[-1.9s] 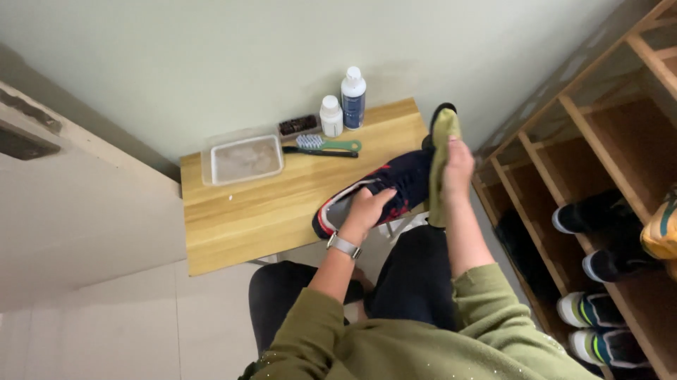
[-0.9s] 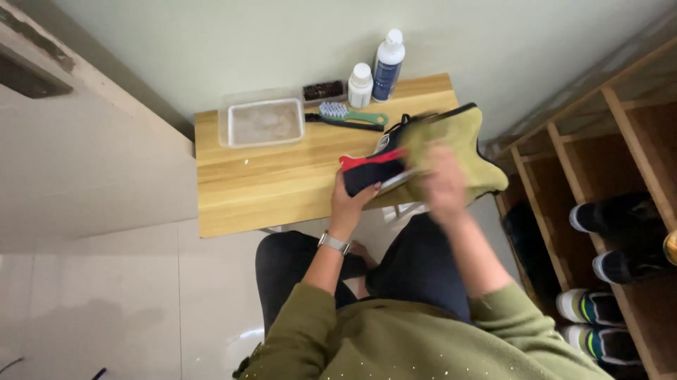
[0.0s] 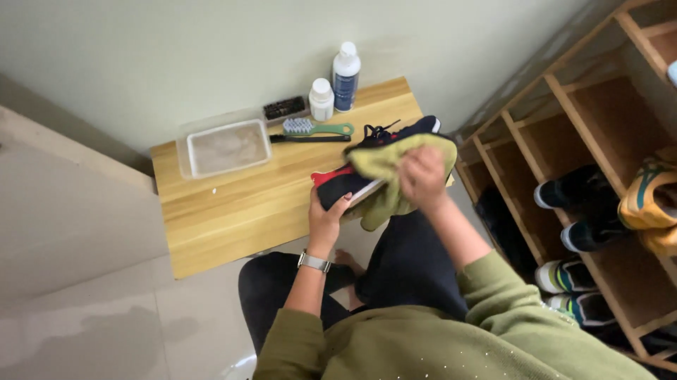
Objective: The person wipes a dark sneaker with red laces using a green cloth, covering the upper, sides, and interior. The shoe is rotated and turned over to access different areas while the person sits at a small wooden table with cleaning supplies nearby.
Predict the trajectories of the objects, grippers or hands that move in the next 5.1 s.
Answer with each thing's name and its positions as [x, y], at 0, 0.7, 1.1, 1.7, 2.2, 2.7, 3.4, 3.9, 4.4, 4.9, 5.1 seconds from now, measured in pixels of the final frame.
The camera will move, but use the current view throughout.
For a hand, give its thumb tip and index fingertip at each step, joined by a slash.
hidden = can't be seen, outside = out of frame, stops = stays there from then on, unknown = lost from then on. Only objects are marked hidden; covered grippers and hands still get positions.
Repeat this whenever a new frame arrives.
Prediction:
dark navy sneaker with red stripes: [370, 158] [390, 143] [396, 139] [378, 155] [387, 148] [400, 168] [391, 174] [384, 166] [368, 189] [376, 169] [377, 181]
green cloth with black edging: [400, 171] [387, 179] [392, 179] [418, 143] [431, 133] [451, 158] [424, 147] [445, 139] [427, 154] [425, 137] [423, 148]
left hand: [353, 197]/[334, 182] [361, 211]/[324, 158] [363, 205]/[346, 170] [364, 205]/[349, 176] [364, 203]/[351, 172] [374, 220]/[363, 188] [380, 133]/[385, 143] [382, 152]/[394, 147] [371, 155]/[370, 148] [375, 177]/[370, 165] [382, 177]/[380, 163]
right hand: [400, 166]/[402, 165] [368, 185]/[369, 183] [382, 170]/[386, 174] [427, 107]/[429, 108] [435, 86]/[433, 89] [467, 139]/[472, 133] [422, 139]/[422, 140] [471, 126]/[458, 128] [390, 173]/[398, 157] [438, 128]/[427, 125] [404, 147]/[395, 145]

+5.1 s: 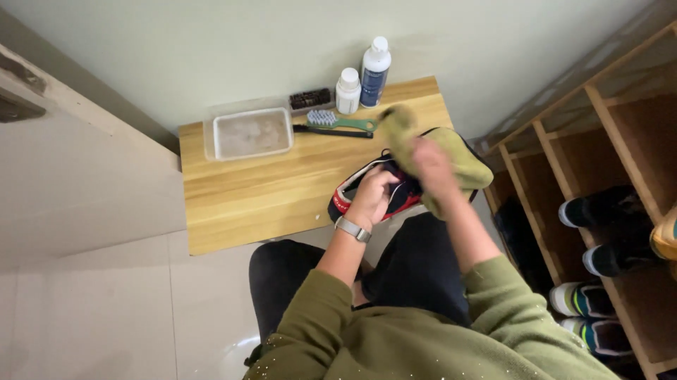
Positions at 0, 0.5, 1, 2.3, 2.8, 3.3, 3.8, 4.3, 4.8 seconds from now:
dark navy sneaker with red stripes: [394, 185] [376, 188] [393, 180] [380, 193] [372, 192] [386, 173] stops
green cloth with black edging: [444, 156] [440, 166] [454, 151] [445, 173] [439, 167] [455, 161] [458, 164] [462, 166] [463, 168]
left hand: [400, 181]/[399, 167] [387, 190]/[381, 187] [385, 192]/[389, 173] [410, 204]/[413, 173] [423, 189]/[417, 187] [322, 218]/[291, 188] [300, 192]/[285, 166] [221, 106]/[186, 54] [335, 193]/[348, 176]
right hand: [425, 154]/[416, 150] [396, 170]/[396, 162] [472, 131]/[457, 123] [414, 141]/[413, 159] [407, 133]/[414, 163] [423, 126]/[430, 152] [422, 128]/[428, 155] stops

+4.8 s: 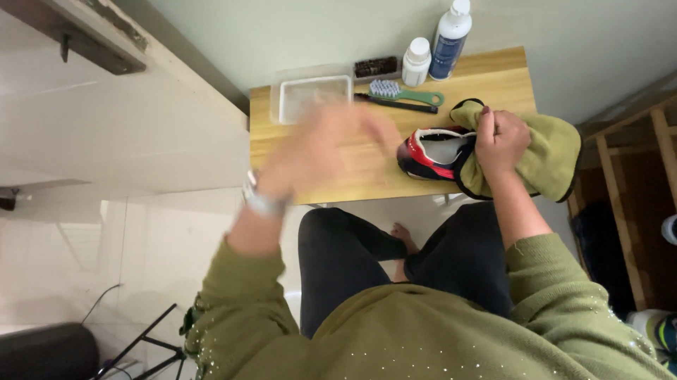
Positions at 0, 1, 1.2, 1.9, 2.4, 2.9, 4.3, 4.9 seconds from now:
dark navy sneaker with red stripes: [442, 153] [461, 156] [458, 155] [438, 165] [496, 141] [504, 105] [414, 111] [399, 119]
green cloth with black edging: [532, 154] [588, 137] [534, 149] [519, 144] [638, 143] [580, 156] [524, 163] [612, 168]
left hand: [374, 162]/[389, 146] [448, 160]/[437, 135] [474, 157]/[459, 130] [497, 203]/[495, 151] [481, 124]/[485, 108] [429, 108]/[424, 93] [360, 132]/[393, 110] [367, 139]/[367, 117]
right hand: [490, 107]/[494, 140] outside [559, 132]/[555, 127] [503, 117]/[496, 141] outside [609, 152]/[621, 109] [474, 156]/[474, 87] [647, 91]/[664, 87]

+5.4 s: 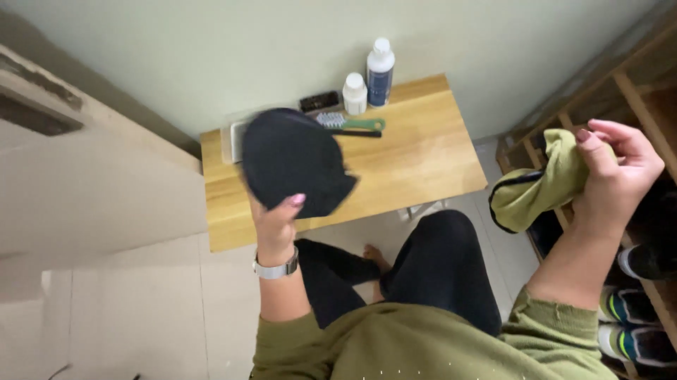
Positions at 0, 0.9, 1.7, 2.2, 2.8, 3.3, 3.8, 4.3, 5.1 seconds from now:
dark navy sneaker with red stripes: [296, 164] [334, 192] [344, 201] [351, 200] [351, 196] [354, 193] [359, 198] [364, 185] [369, 186]
green cloth with black edging: [542, 182] [469, 154] [414, 174] [406, 175] [404, 174] [461, 158] [420, 170] [399, 167] [437, 179]
left hand: [302, 198]/[277, 164] [337, 194]/[318, 186] [352, 180]/[353, 176] [358, 181]/[355, 174] [358, 182]/[355, 174] [356, 182]/[355, 175] [360, 191]/[355, 179] [393, 228]/[389, 197] [387, 223]/[390, 185]
right hand: [577, 133]/[587, 123] [434, 149]/[431, 137] [383, 177]/[377, 168] [391, 165]/[387, 151] [394, 167]/[400, 149] [483, 130]/[492, 124] [404, 186]/[394, 183] [395, 177]/[393, 165] [464, 147]/[472, 135]

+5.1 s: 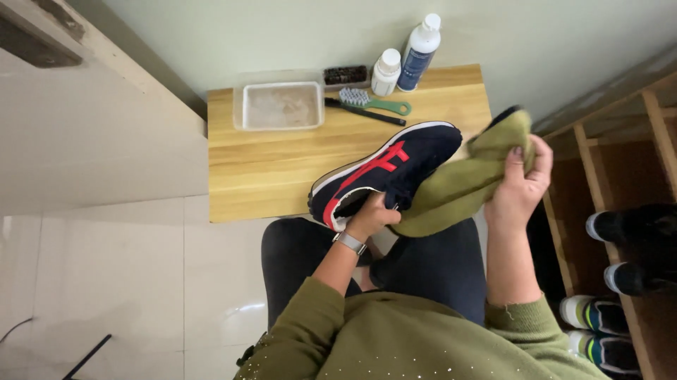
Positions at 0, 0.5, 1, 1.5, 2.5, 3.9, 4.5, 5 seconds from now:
dark navy sneaker with red stripes: [384, 174] [396, 163] [399, 162] [399, 164] [405, 168] [429, 178] [427, 188] [424, 207]
green cloth with black edging: [468, 179] [446, 148] [462, 166] [472, 176] [464, 186] [464, 217] [471, 232] [570, 242]
left hand: [398, 215]/[407, 177] [422, 196]/[401, 160] [399, 189]/[401, 147] [404, 186]/[403, 149] [375, 236]/[331, 180] [471, 242]/[458, 210] [464, 249]/[445, 212] [424, 246]/[385, 210]
right hand: [503, 150]/[516, 139] [435, 140]/[431, 131] [487, 150]/[480, 139] [491, 171]/[484, 149] [484, 176]/[491, 161] [468, 249]/[451, 230] [558, 233]/[524, 240] outside/[664, 208]

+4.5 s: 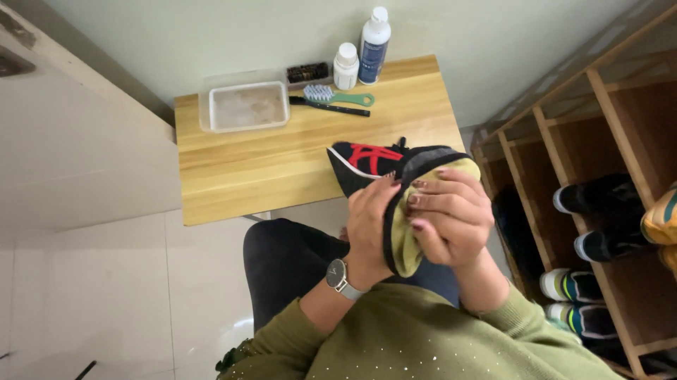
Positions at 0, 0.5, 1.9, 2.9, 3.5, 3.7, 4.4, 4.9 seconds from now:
dark navy sneaker with red stripes: [379, 165] [373, 181] [369, 170] [382, 150] [364, 162] [388, 152] [389, 146] [390, 146]
green cloth with black edging: [421, 201] [520, 207] [460, 160] [378, 183] [402, 157] [379, 183] [373, 169] [371, 186]
left hand: [417, 219]/[394, 183] [380, 219]/[334, 183] [363, 212]/[329, 182] [340, 197]/[317, 156] [338, 201]/[321, 158] [336, 200]/[322, 160] [338, 199]/[322, 160] [335, 194]/[324, 158]
right hand: [493, 190]/[468, 203] [623, 165]/[592, 165] [520, 127]/[487, 112] [332, 183]/[342, 185] [423, 142]/[416, 136] [334, 186]/[346, 195] [390, 173]/[390, 163] [383, 177]/[380, 172]

